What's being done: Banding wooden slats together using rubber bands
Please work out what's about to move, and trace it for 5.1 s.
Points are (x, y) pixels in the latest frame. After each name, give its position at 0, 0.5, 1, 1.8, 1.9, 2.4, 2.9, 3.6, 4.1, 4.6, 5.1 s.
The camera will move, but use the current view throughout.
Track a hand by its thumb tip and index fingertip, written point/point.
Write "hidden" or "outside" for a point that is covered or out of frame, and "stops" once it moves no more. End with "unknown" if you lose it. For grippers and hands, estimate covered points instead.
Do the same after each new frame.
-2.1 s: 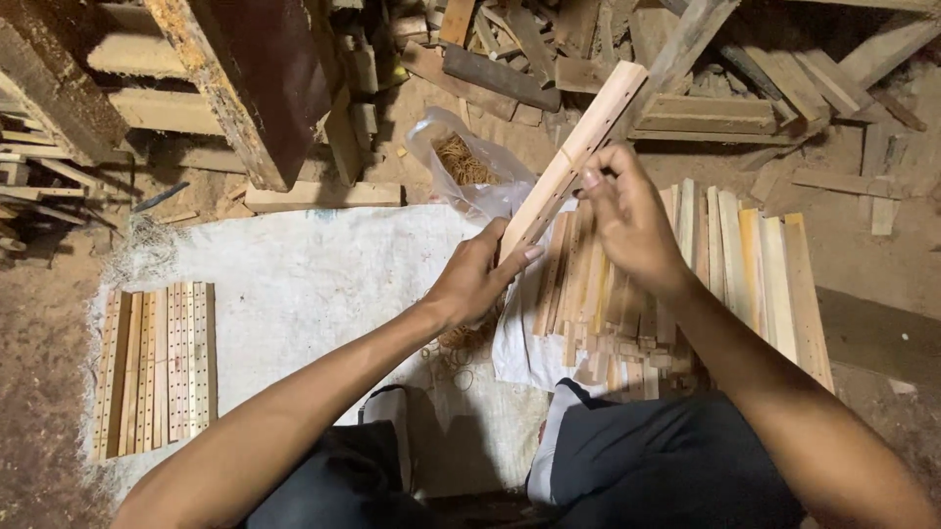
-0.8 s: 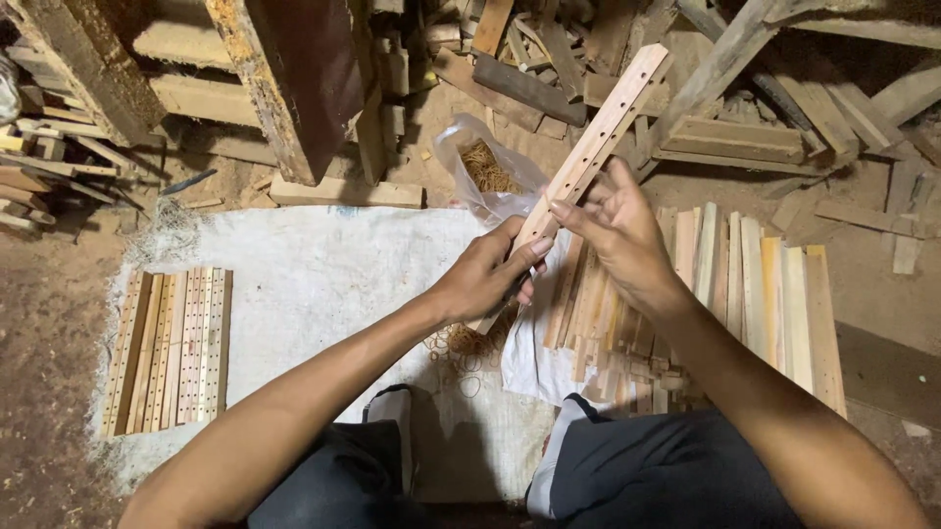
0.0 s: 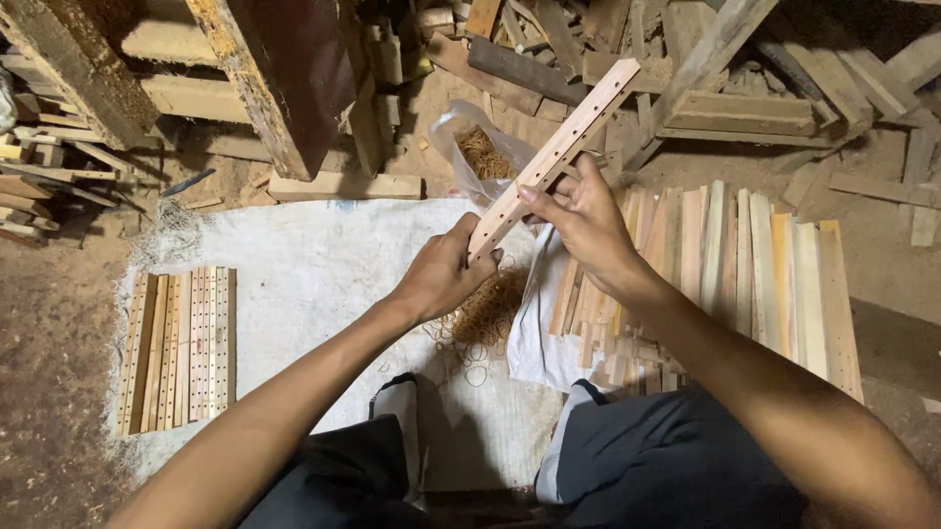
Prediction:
bundle of drilled wooden slats: (541, 173) (528, 187) (525, 210) (336, 283) (336, 279) (493, 202) (579, 200) (572, 213) (516, 233) (458, 187) (477, 200)
tan rubber band: (519, 191) (505, 201) (508, 226) (327, 303) (327, 297) (478, 220) (565, 219) (567, 223) (522, 267) (498, 313) (497, 319)
left hand: (499, 264)/(489, 249) (460, 265)/(460, 247) (464, 281)/(464, 260) (334, 356)/(319, 349) (331, 348)/(319, 344) (462, 291)/(447, 281) (582, 261)/(565, 257) (594, 253)/(572, 254) (526, 190)/(518, 188) (454, 131)/(458, 143) (483, 158)/(483, 144)
right hand: (526, 192)/(548, 160) (528, 257)/(526, 239) (529, 241)/(523, 189) (345, 264)/(349, 256) (345, 258)/(349, 249) (500, 217)/(515, 201) (578, 216)/(606, 170) (582, 215)/(590, 221) (533, 263)/(547, 270) (513, 326)/(526, 331) (517, 314)/(532, 331)

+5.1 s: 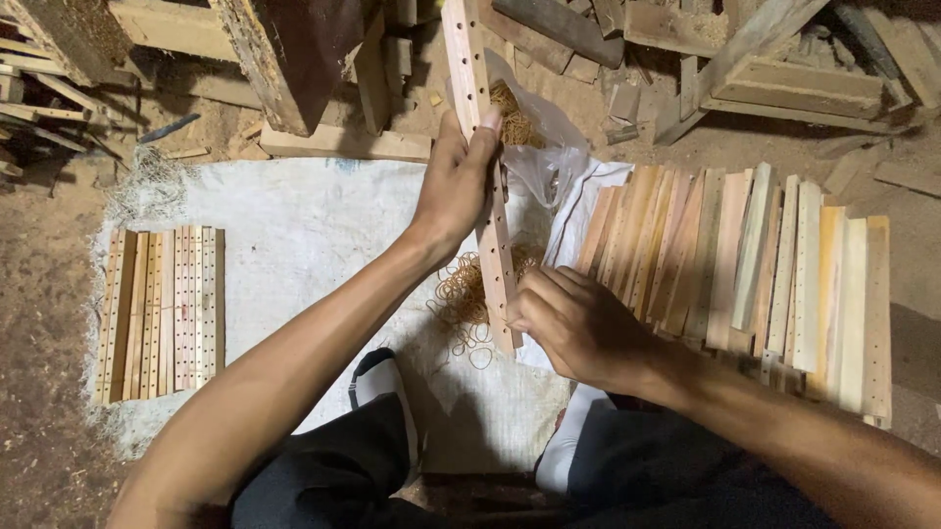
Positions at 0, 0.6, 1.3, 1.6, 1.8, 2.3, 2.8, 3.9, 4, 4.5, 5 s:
bundle of drilled wooden slats: (484, 173) (485, 175) (474, 221) (486, 220) (488, 224) (493, 252) (514, 266) (529, 246) (536, 253) (544, 254) (543, 260)
tan rubber band: hidden hidden hidden hidden hidden (584, 176) (588, 198) (626, 188) (625, 174) (584, 210) (592, 203)
left hand: (493, 123)/(493, 104) (485, 121)/(495, 92) (503, 180)/(498, 193) (524, 192)/(512, 203) (529, 198)/(516, 206) (539, 228)/(525, 234) (546, 257)/(528, 252) (561, 237)/(553, 204) (559, 247)/(551, 221) (571, 247)/(562, 227) (570, 249)/(569, 229)
right hand: (522, 307)/(539, 328) (504, 304)/(505, 243) (516, 305)/(515, 304) (507, 315)/(512, 313) (510, 311)/(512, 309) (588, 191)/(587, 171) (615, 224)/(609, 230) (594, 228)/(619, 136) (585, 228)/(610, 153) (605, 231)/(608, 146) (603, 211)/(602, 161)

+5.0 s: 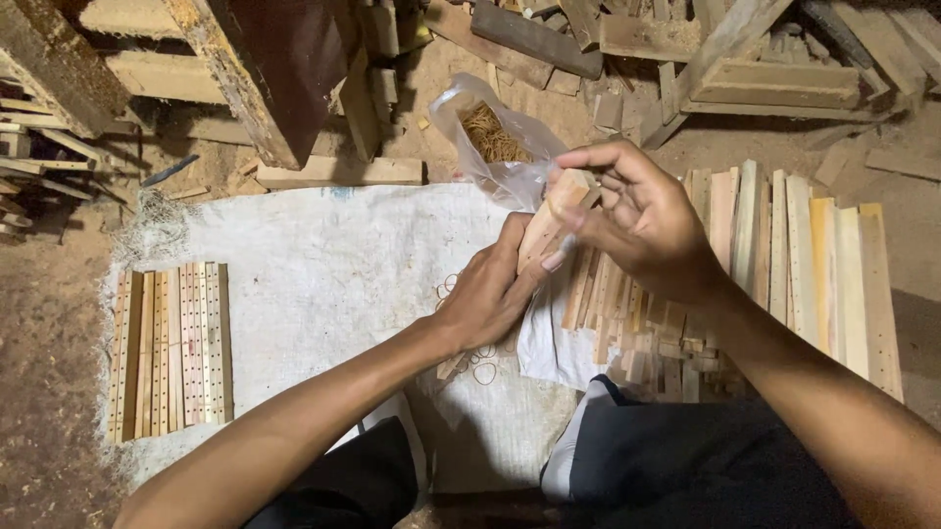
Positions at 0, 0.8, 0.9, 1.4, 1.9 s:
bundle of drilled wooden slats: (519, 270) (512, 273) (517, 266) (521, 249) (526, 247)
tan rubber band: (557, 213) (548, 206) (552, 199) (563, 185) (567, 184)
right hand: (568, 220)/(563, 172) (553, 229)/(554, 170) (563, 219)/(560, 165) (576, 204)/(584, 146) (582, 199)/(592, 146)

